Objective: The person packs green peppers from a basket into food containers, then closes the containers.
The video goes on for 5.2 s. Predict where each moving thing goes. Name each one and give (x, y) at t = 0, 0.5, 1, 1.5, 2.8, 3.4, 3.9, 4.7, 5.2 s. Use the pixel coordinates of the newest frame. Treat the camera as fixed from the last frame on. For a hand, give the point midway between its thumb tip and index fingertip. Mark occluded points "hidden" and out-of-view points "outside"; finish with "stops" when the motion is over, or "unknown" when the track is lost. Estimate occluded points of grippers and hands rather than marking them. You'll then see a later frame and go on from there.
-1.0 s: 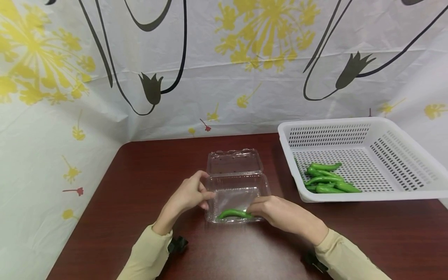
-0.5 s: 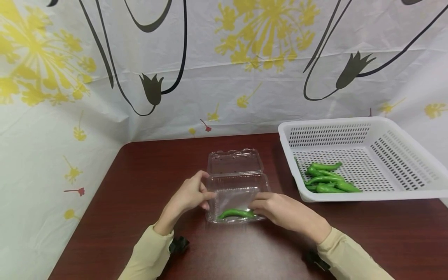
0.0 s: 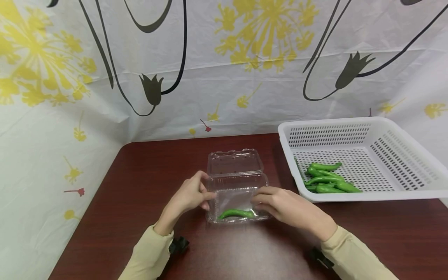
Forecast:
right hand: (258, 206) (265, 197) (272, 190) (278, 185) (293, 172) (300, 171) (302, 171) (305, 171) (308, 170)

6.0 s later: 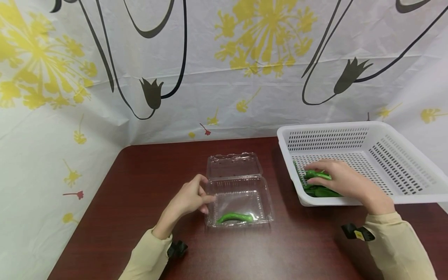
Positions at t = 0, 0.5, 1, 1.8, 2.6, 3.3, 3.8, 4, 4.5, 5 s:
thick curved green pepper: (318, 184) (318, 184) (318, 184) (318, 184) (318, 184) (320, 185) (321, 183) (322, 183) (322, 181) (323, 175)
right hand: (309, 176) (311, 178) (312, 181) (317, 182) (323, 182) (326, 182) (328, 183) (328, 183) (328, 181) (325, 175)

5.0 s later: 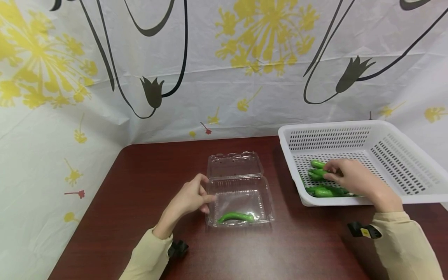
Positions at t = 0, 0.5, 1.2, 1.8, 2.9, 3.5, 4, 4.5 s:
thick curved green pepper: (325, 174) (326, 171) (325, 169) (322, 166) (309, 169) (302, 171) (292, 175) (286, 178)
right hand: (327, 174) (326, 172) (326, 170) (322, 167) (310, 171) (301, 172) (293, 176) (288, 178)

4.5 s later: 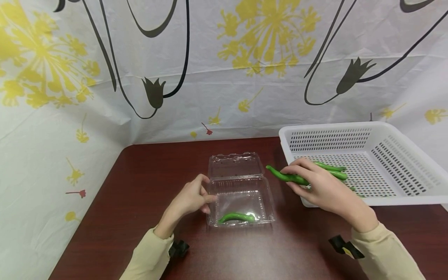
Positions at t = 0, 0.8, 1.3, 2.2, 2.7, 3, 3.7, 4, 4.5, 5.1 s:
thick curved green pepper: (287, 178) (279, 180) (271, 184) (258, 192) (256, 196) (254, 200) (250, 206) (249, 209) (247, 211) (245, 213)
right hand: (289, 179) (281, 181) (274, 184) (265, 193) (262, 198) (258, 202) (255, 209) (254, 211) (252, 213) (250, 214)

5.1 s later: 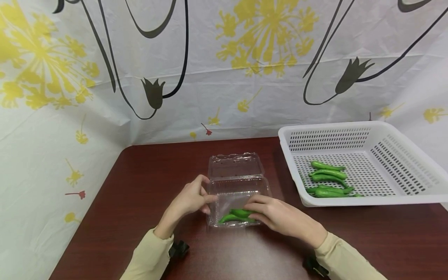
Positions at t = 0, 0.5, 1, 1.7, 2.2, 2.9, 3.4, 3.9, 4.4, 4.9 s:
right hand: (250, 214) (249, 214) (253, 211) (253, 213) (255, 213) (255, 210) (257, 203) (263, 195) (269, 189) (276, 182)

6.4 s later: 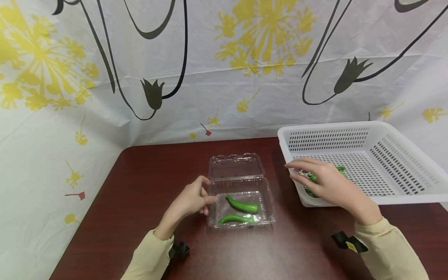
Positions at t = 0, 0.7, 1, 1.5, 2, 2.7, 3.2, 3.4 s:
right hand: (293, 172) (301, 170) (305, 170) (313, 171) (317, 172) (322, 177) (323, 181) (324, 182)

